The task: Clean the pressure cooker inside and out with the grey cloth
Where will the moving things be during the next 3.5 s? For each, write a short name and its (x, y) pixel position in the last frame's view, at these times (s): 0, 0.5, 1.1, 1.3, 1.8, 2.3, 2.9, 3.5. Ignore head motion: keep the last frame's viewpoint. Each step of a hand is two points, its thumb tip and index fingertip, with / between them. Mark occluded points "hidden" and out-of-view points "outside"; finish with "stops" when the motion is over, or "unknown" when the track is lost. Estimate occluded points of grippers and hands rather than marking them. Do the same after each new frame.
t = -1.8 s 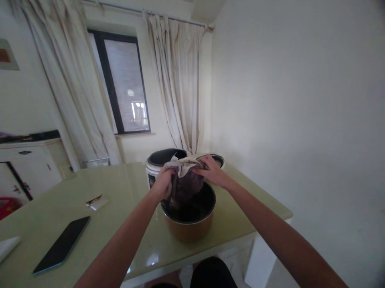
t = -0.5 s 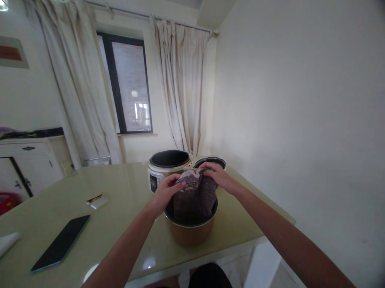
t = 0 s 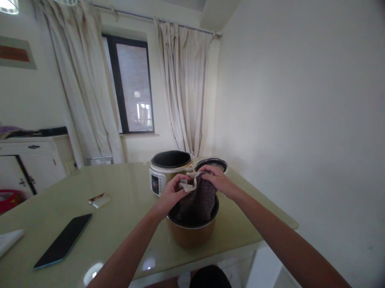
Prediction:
grey patterned cloth: (196, 198) (192, 198) (186, 186) (185, 185) (186, 183) (196, 176) (194, 185) (207, 185)
left hand: (191, 187)/(190, 180) (187, 175)/(189, 178) (166, 160)/(166, 162) (164, 151)/(165, 154) (156, 151)/(155, 155) (167, 157)/(166, 153) (164, 161)/(153, 154) (183, 179)/(189, 176)
right hand: (202, 175)/(197, 173) (201, 185)/(189, 177) (210, 185)/(217, 190) (210, 194)/(207, 195) (220, 176)/(223, 179) (226, 148)/(233, 143) (225, 157)/(226, 148) (238, 170)/(232, 169)

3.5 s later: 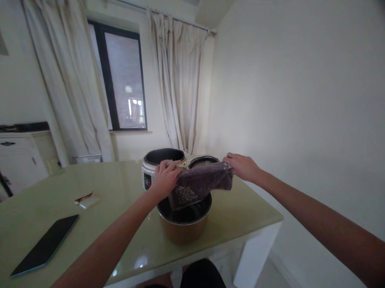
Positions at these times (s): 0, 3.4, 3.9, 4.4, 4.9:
grey patterned cloth: (200, 181) (185, 197) (190, 195) (194, 192) (196, 197)
copper-coloured inner pot with black lining: (185, 217) (197, 212) (198, 212) (198, 209) (191, 206)
left hand: (176, 176)/(182, 173) (206, 231)/(191, 228) (205, 225)/(190, 226) (204, 222)/(193, 224) (205, 215)/(195, 218)
right hand: (230, 167)/(224, 166) (186, 205)/(185, 205) unknown

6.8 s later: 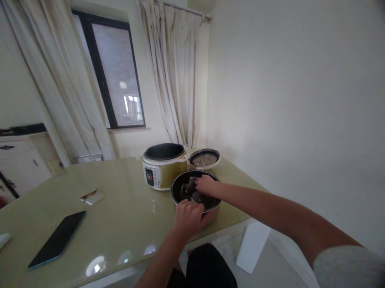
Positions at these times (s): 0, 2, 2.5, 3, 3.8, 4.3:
grey patterned cloth: hidden (187, 188) (196, 196) (195, 194) (199, 196) (200, 199)
left hand: (211, 208)/(201, 214) (202, 205)/(193, 207) (204, 206)/(194, 206) (204, 206)/(194, 208) (207, 207)/(197, 209) (203, 210)/(193, 211)

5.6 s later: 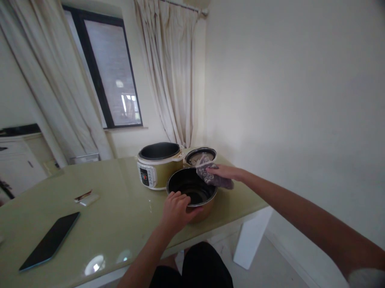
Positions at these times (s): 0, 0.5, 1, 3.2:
grey patterned cloth: (212, 175) (205, 181) (199, 186) (195, 182)

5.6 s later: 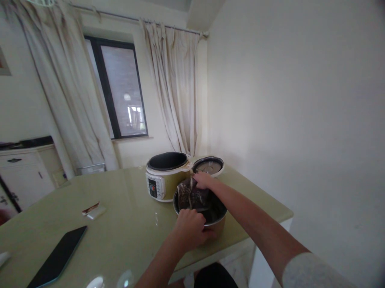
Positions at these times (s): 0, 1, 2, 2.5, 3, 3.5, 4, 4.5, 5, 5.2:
grey patterned cloth: (194, 194) (197, 183) hidden hidden hidden (216, 229) (216, 228) (222, 211) (212, 232) (216, 226)
copper-coloured inner pot with black lining: (201, 210) (199, 206) (200, 207) (203, 205) (205, 206) (204, 201) (201, 202) (199, 203) stops
left hand: (213, 232)/(200, 227) (214, 222)/(202, 217) (209, 220)/(200, 201) (203, 218)/(198, 195) (203, 221)/(195, 193) (197, 217)/(196, 204) (198, 221)/(191, 215) (196, 225)/(189, 218) (197, 229)/(190, 219) (191, 225)/(184, 220)
right hand: (195, 190)/(193, 181) (201, 196)/(196, 195) unknown

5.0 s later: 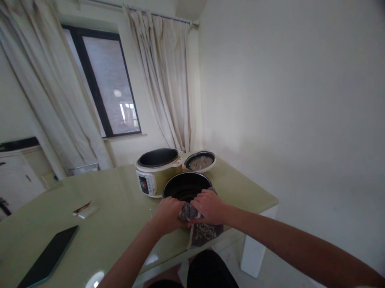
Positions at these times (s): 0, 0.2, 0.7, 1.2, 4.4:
grey patterned cloth: (202, 224) (205, 218) (202, 224) (207, 208) hidden
left hand: (187, 222)/(181, 213) (182, 218)/(176, 214) (191, 217)/(183, 216) (194, 220)/(183, 215) (194, 218)/(188, 209)
right hand: (187, 225)/(194, 208) (197, 220)/(200, 206) (190, 219)/(195, 209) (201, 204)/(201, 204) unknown

